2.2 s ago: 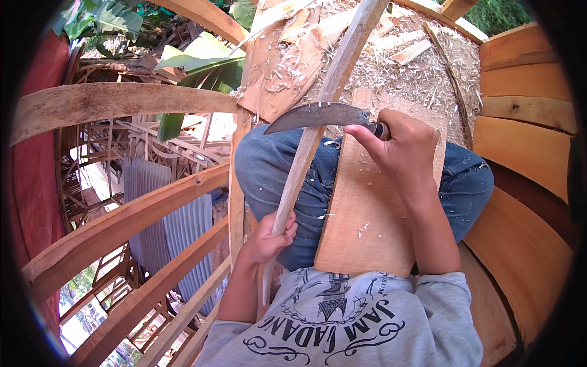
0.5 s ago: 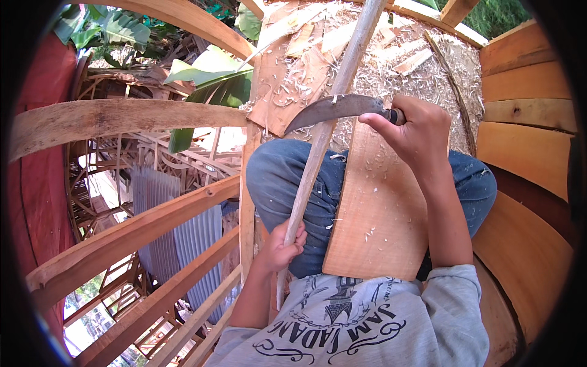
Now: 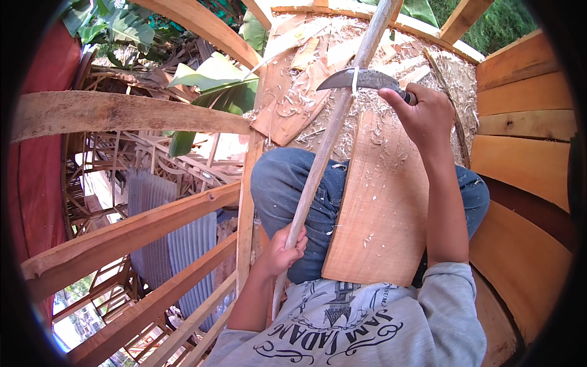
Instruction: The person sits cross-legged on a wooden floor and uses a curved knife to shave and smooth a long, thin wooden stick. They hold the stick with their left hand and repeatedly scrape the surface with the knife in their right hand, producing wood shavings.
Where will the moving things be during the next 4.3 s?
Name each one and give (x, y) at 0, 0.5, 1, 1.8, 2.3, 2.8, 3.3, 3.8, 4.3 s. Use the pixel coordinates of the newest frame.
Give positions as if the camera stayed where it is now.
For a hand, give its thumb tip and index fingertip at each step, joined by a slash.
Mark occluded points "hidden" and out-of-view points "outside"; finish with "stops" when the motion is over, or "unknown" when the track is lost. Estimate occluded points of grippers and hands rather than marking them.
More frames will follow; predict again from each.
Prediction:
curved knife with dark handle: (367, 80) (363, 72) (342, 124) (377, 70) (362, 86) (358, 121) (422, 91) (359, 173) (402, 116)
long flat wooden stick: (328, 139) (328, 137) (331, 144) (342, 132) (337, 132) (338, 141) (356, 133) (351, 140) (357, 148)
left hand: (300, 254)/(299, 241) (300, 251)/(298, 241) (303, 249)/(300, 240) (303, 251)/(302, 240) (300, 251)/(297, 241) (302, 252)/(298, 241) (306, 251)/(308, 236) stops
right hand: (376, 95)/(411, 112) (368, 86)/(407, 99) (354, 137)/(391, 142) (383, 88)/(399, 106) (371, 105)/(381, 114) (374, 122)/(393, 119) (418, 112)/(413, 137) (369, 188)/(397, 184) (409, 131)/(433, 147)

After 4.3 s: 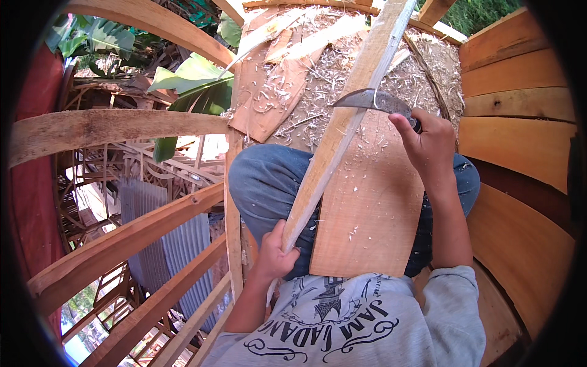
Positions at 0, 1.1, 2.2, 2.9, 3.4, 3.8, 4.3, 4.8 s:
curved knife with dark handle: (379, 101) (374, 100) (416, 64) (387, 93) (435, 72) (347, 129) (401, 28) (330, 154)
long flat wooden stick: (337, 138) (329, 143) (352, 142) (338, 149) (324, 141) (310, 154) (322, 133) (311, 126)
right hand: (387, 116)/(415, 132) (379, 117)/(410, 134) (413, 87)/(444, 115) (388, 111)/(425, 126) (433, 94)/(446, 124) (350, 142)/(392, 148) (402, 48)/(420, 85) (338, 166)/(379, 165)

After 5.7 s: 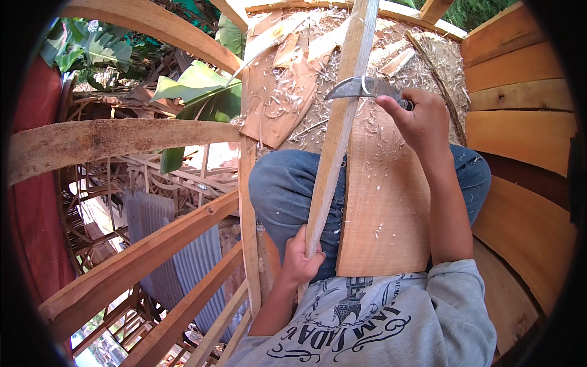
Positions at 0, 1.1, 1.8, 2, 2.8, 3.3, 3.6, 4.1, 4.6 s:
curved knife with dark handle: (371, 88) (378, 117) (443, 51) (375, 158) (402, 101) (413, 42) (427, 53) (331, 136) (340, 112)
long flat wooden stick: (338, 133) (351, 146) (364, 121) (359, 129) (369, 133) (366, 123) (360, 114) (323, 118) (323, 137)
left hand: (320, 251)/(320, 229) (325, 250)/(318, 242) (326, 248)/(320, 240) (325, 250)/(319, 241) (328, 248)/(322, 240) (328, 247)/(321, 239) (324, 248)/(320, 237) (309, 257)/(305, 246) (310, 255)/(310, 243)
right hand: (372, 102)/(410, 116) (384, 127)/(427, 132) (439, 70)/(457, 102) (384, 164)/(422, 165) (398, 110)/(439, 127) (415, 53)/(445, 84) (428, 69)/(442, 96) (337, 152)/(379, 149) (343, 123)/(390, 122)

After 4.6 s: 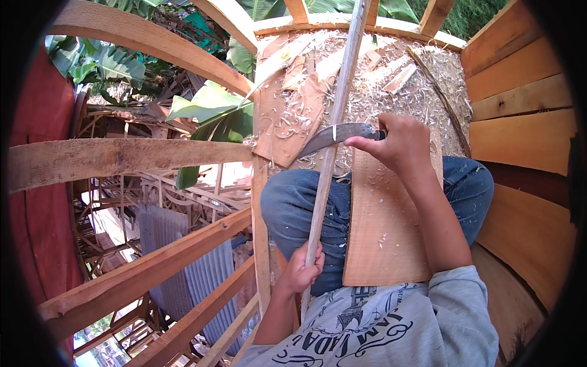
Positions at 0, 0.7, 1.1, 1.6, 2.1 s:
curved knife with dark handle: (343, 133) (354, 99) (353, 101) (351, 99) (337, 141)
long flat wooden stick: (330, 156) (338, 143) (339, 139) (336, 140) (333, 154)
right hand: (345, 143)/(391, 139) (352, 112)/(396, 109) (356, 118)/(386, 122) (356, 120)/(374, 121) (351, 142)/(368, 135)

